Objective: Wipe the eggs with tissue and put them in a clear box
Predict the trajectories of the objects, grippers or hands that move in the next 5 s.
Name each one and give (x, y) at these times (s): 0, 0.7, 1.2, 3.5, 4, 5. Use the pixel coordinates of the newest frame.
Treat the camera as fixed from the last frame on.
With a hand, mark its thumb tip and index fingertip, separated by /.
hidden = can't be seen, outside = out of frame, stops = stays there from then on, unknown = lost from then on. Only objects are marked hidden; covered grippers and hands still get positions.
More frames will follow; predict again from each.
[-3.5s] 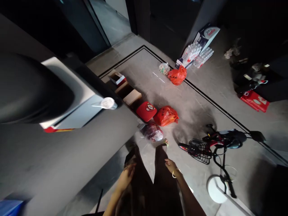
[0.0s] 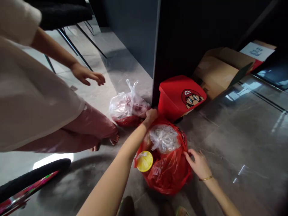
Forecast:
large red plastic bag: (166, 159) (165, 160) (168, 160) (160, 157) stops
clear bag of brownish food packets: (164, 138) (162, 141) (169, 142) (70, 213) (92, 189) (109, 165)
left hand: (159, 113)/(156, 114) (159, 147)/(158, 137) (158, 143)/(157, 140) outside (32, 204)/(29, 211) (101, 176)/(96, 180)
right hand: (185, 152)/(186, 152) (171, 151)/(166, 140) (186, 137)/(182, 128) outside/(108, 190) outside/(115, 185) (165, 169)/(163, 160)

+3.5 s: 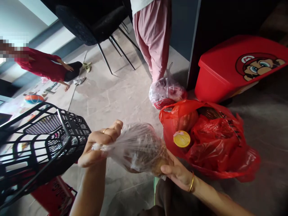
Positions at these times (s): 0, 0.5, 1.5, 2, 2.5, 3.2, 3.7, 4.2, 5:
clear bag of brownish food packets: (139, 149) (147, 143) (153, 135) (152, 135) (147, 137) stops
chili jar with yellow lid: (182, 140) (182, 140) (182, 140) (180, 140) (200, 135) (235, 156) (226, 162) (180, 160) (171, 151)
thin clear plastic wrapper bag: hidden hidden hidden hidden (197, 136) (231, 156) (221, 158) (179, 151) (169, 145)
left hand: (102, 152)/(101, 148) (123, 135)/(121, 140) (148, 140)/(146, 142) (152, 145)/(153, 143) (189, 159)/(177, 120) (205, 183)/(199, 141) (206, 168)/(207, 143) (173, 151)/(172, 153) (166, 144)/(165, 147)
right hand: (162, 170)/(157, 147) (155, 170)/(159, 148) (207, 147)/(204, 140) (182, 148)/(178, 134) (215, 138)/(213, 114) outside/(253, 120) (225, 178)/(234, 143) (178, 168)/(175, 145) (175, 157)/(167, 143)

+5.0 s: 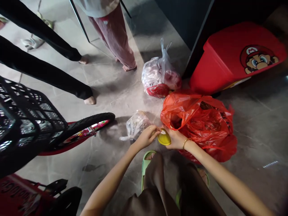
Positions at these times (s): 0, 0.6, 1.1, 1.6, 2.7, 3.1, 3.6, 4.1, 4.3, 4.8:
left hand: (160, 132)/(158, 134) (159, 131)/(157, 132) (159, 133)/(159, 134) (158, 135)/(160, 134) (165, 128)/(163, 130) (164, 127)/(164, 128) stops
right hand: (166, 144)/(160, 130) (160, 134)/(161, 133) (161, 132)/(160, 132) (162, 132)/(161, 133) (170, 126)/(169, 127) (169, 128)/(168, 128) (169, 127)/(168, 127) (168, 126)/(164, 122) stops

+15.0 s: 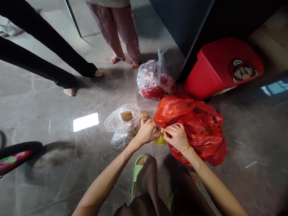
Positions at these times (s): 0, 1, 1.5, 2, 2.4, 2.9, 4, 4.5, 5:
chili jar with yellow lid: (160, 139) (160, 139) (160, 139) (160, 139) (157, 138) (156, 137) (172, 142) (163, 149) (155, 150)
thin clear plastic wrapper bag: (161, 132) (161, 132) (159, 134) (156, 138) (154, 138) (154, 131) (148, 142) (129, 127) (136, 132)
left hand: (159, 131)/(159, 131) (156, 131)/(158, 131) (156, 136)/(151, 139) (149, 141)/(150, 140) (149, 140)/(149, 127) (153, 130)/(156, 131) (132, 129)/(130, 130) (110, 120)/(108, 120) (163, 143)/(166, 143)
right hand: (165, 131)/(164, 132) (164, 134)/(165, 130) (169, 143)/(168, 145) (166, 151)/(162, 149) (162, 144)/(166, 132) (157, 143)/(160, 126) (197, 156)/(200, 132) (181, 167)/(190, 140) (177, 167)/(185, 140)

